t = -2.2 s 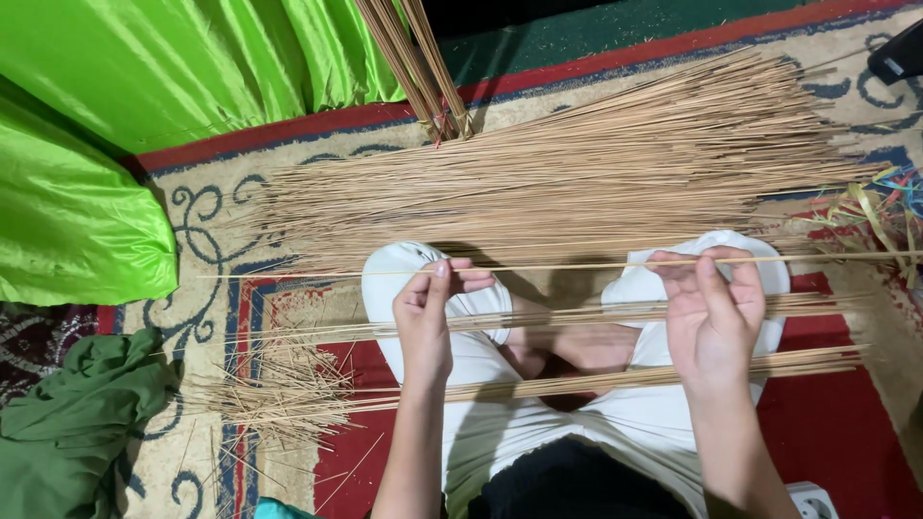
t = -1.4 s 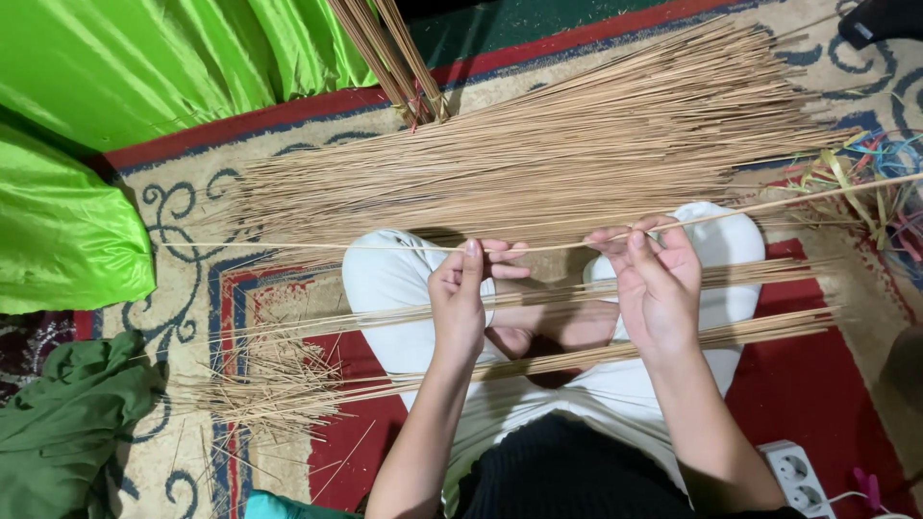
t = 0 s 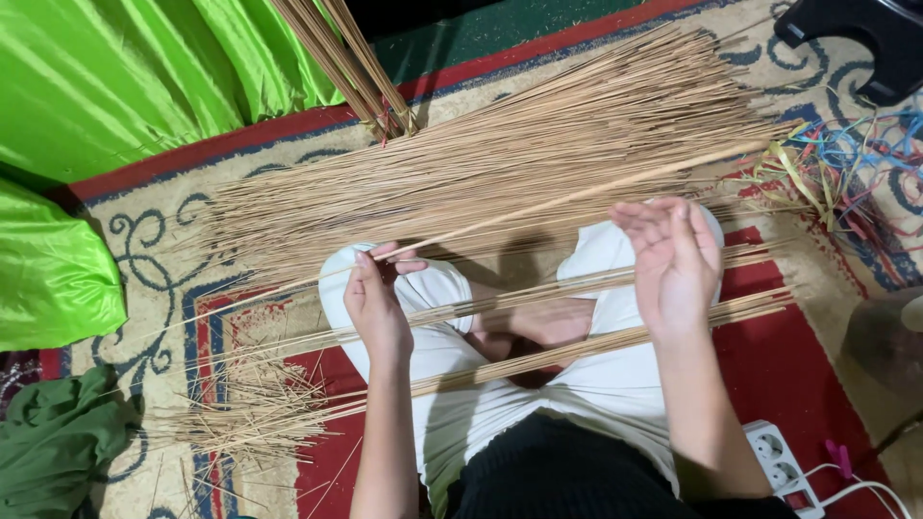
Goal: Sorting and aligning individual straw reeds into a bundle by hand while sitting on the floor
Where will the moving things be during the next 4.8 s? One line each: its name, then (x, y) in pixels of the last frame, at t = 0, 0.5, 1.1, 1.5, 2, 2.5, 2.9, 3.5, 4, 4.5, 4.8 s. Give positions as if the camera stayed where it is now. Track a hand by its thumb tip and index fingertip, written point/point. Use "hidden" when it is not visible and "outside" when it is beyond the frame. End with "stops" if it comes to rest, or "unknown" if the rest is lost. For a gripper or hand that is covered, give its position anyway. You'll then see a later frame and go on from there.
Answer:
single long straw reed: (430, 242) (374, 261) (325, 285) (321, 293) (339, 298) (343, 313) (343, 310) (351, 305) stops
left hand: (358, 257)/(396, 246) (363, 257)/(397, 251) (469, 258)/(509, 272) (468, 262)/(501, 273) (486, 272)/(500, 277) (488, 277)/(506, 278) (484, 275)/(501, 276) (483, 273)/(499, 274) (476, 268)/(495, 268) (481, 272)/(499, 270) (520, 287)/(522, 268)
right hand: (686, 209)/(659, 201) (697, 220)/(660, 218) (640, 240)/(605, 253) (633, 241)/(594, 250) (645, 253)/(616, 258) (585, 276)/(586, 267) (582, 273)/(577, 259) (579, 271)/(578, 269) (570, 294)/(567, 297) (596, 278)/(590, 251) (598, 272)/(593, 268)

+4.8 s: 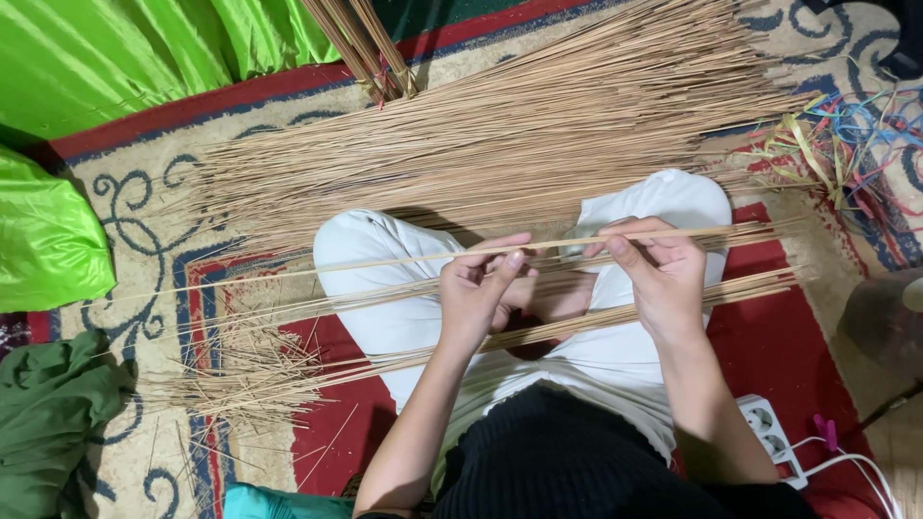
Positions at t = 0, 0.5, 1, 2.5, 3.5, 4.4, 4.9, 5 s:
single long straw reed: (353, 265) (347, 275) (353, 264) (365, 274) (358, 265) (440, 226) (470, 238) (474, 233)
left hand: (526, 253)/(528, 234) (546, 268)/(545, 257) (544, 275)/(537, 239) (507, 257)/(508, 249) (489, 242)/(491, 236) (438, 223)/(444, 213) (485, 237)/(488, 218) (473, 235)/(477, 217)
right hand: (608, 240)/(603, 235) (604, 246)/(601, 246) (605, 247)/(600, 250) (572, 254)/(570, 246) (679, 225)/(664, 177) (689, 205)/(679, 196) (616, 227)/(611, 221) (628, 221)/(620, 218)

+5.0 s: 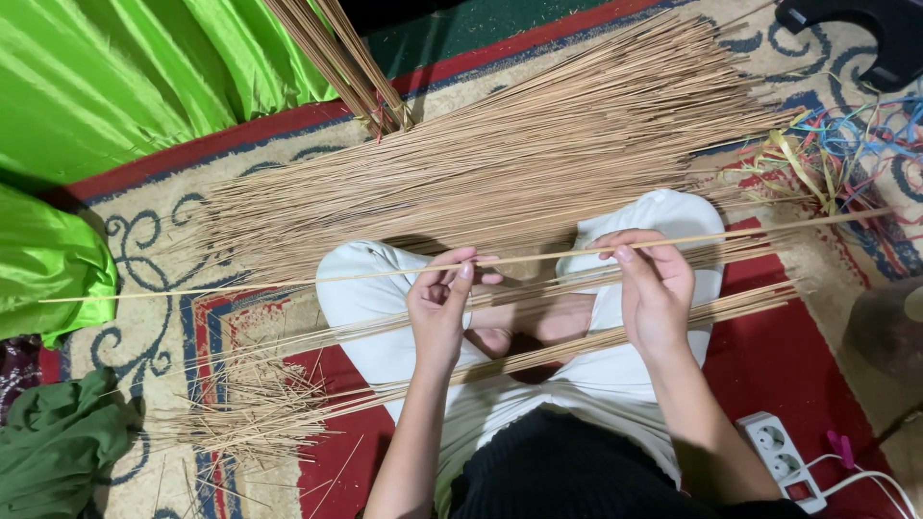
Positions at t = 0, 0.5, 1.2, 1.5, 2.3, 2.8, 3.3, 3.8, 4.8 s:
single long straw reed: (469, 264) (504, 247) (455, 267) (446, 293) hidden hidden hidden hidden hidden
left hand: (468, 265)/(472, 248) (435, 258)/(373, 252) (440, 276)/(439, 267) (500, 291)/(502, 282) (491, 303)/(490, 299) (495, 297)/(490, 295) (484, 292)/(479, 290) (481, 287)/(477, 289) (488, 299)/(482, 289)
right hand: (618, 247)/(610, 244) (648, 226)/(680, 202) (628, 258)/(628, 249) (612, 266)/(611, 258) (622, 274)/(620, 271) (627, 272)/(622, 260) (615, 267)/(608, 258) (609, 266)/(607, 268) (641, 253)/(638, 252)

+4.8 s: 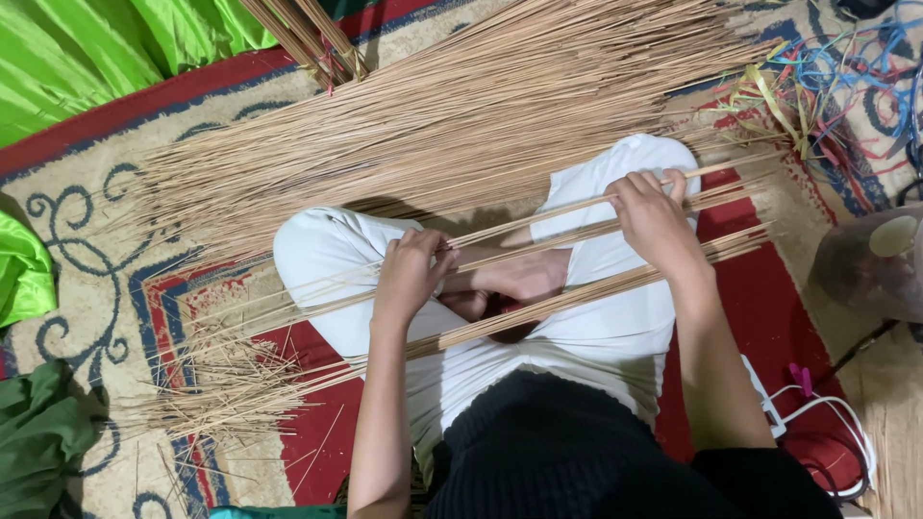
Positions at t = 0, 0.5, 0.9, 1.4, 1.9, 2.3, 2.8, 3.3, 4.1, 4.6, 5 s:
small bundle of straw reeds: (469, 252) (468, 257) (472, 256) (473, 247) (462, 253) (465, 253) (462, 255) (469, 252) (464, 258) (457, 271) (461, 265)
left hand: (457, 259)/(450, 248) (460, 259)/(457, 252) (459, 258)/(456, 252) (462, 256)/(460, 248) (443, 262)/(441, 253) (454, 265)/(451, 255) (454, 265)/(451, 254) (456, 270)/(449, 257) (450, 273)/(447, 262) (447, 285)/(450, 277) (444, 244)/(442, 224)
right hand: (614, 200)/(611, 200) (628, 225)/(627, 214) (633, 220)/(629, 214) (640, 212)/(633, 198) (613, 229)/(612, 226) (625, 220)/(621, 213) (616, 233)/(616, 229) (621, 224)/(618, 214) (610, 240)/(611, 230) (595, 253)/(595, 244) (576, 201)/(577, 179)

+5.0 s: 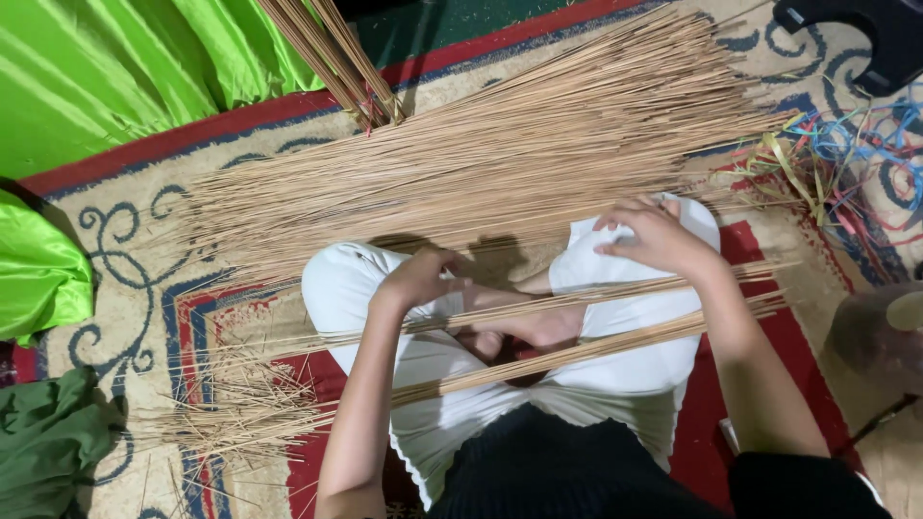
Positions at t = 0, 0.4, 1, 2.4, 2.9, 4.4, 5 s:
single long straw reed: hidden hidden (491, 190) (461, 246) (470, 263) (303, 308) (304, 309)
left hand: (467, 285)/(466, 264) (458, 212)/(457, 191) (470, 195)/(464, 194) (447, 251)/(429, 249) (443, 259)/(469, 254) (472, 273)/(476, 267) (457, 268)/(483, 265)
right hand: (597, 253)/(599, 232) (566, 182)/(567, 185) (573, 173)/(564, 175) (714, 228)/(707, 235) (590, 243)/(576, 236) (597, 260)/(602, 257) (652, 245)/(612, 237)

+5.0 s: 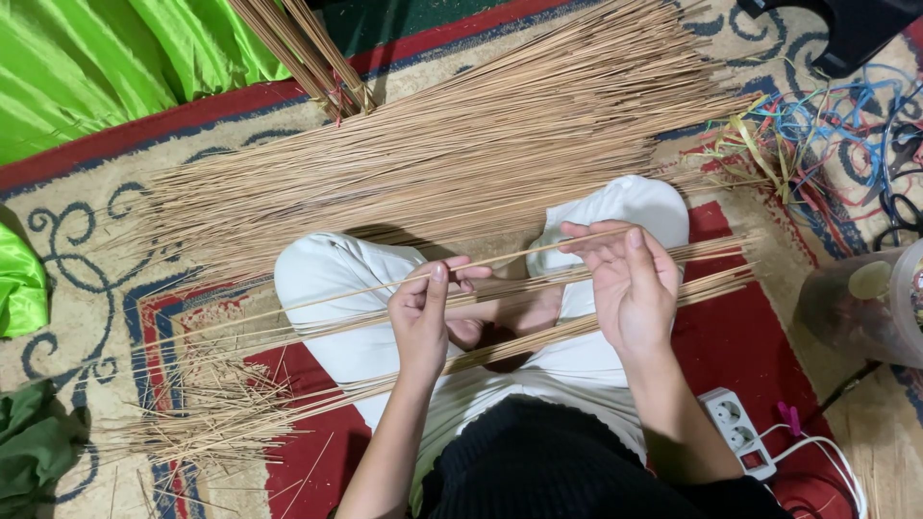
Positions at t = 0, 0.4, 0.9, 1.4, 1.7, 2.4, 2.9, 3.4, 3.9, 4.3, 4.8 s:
single long straw reed: (281, 310) (265, 291) (282, 301) (382, 273) (346, 267) (276, 300) (266, 305) (262, 311) stops
left hand: (440, 263)/(466, 259) (436, 260)/(464, 260) (417, 252)/(445, 249) (425, 254)/(457, 263) (378, 250)/(410, 250) (442, 262)/(455, 256) (434, 265)/(444, 263) (442, 269)/(450, 266) stops
right hand: (634, 233)/(594, 226) (623, 237)/(588, 242) (660, 213)/(629, 209) (601, 234)/(574, 238) (661, 229)/(622, 225) (632, 242)/(599, 233) (620, 240)/(599, 235) (605, 240)/(591, 238) (606, 240)/(596, 242) (600, 237)/(595, 243) (567, 254)/(565, 260)

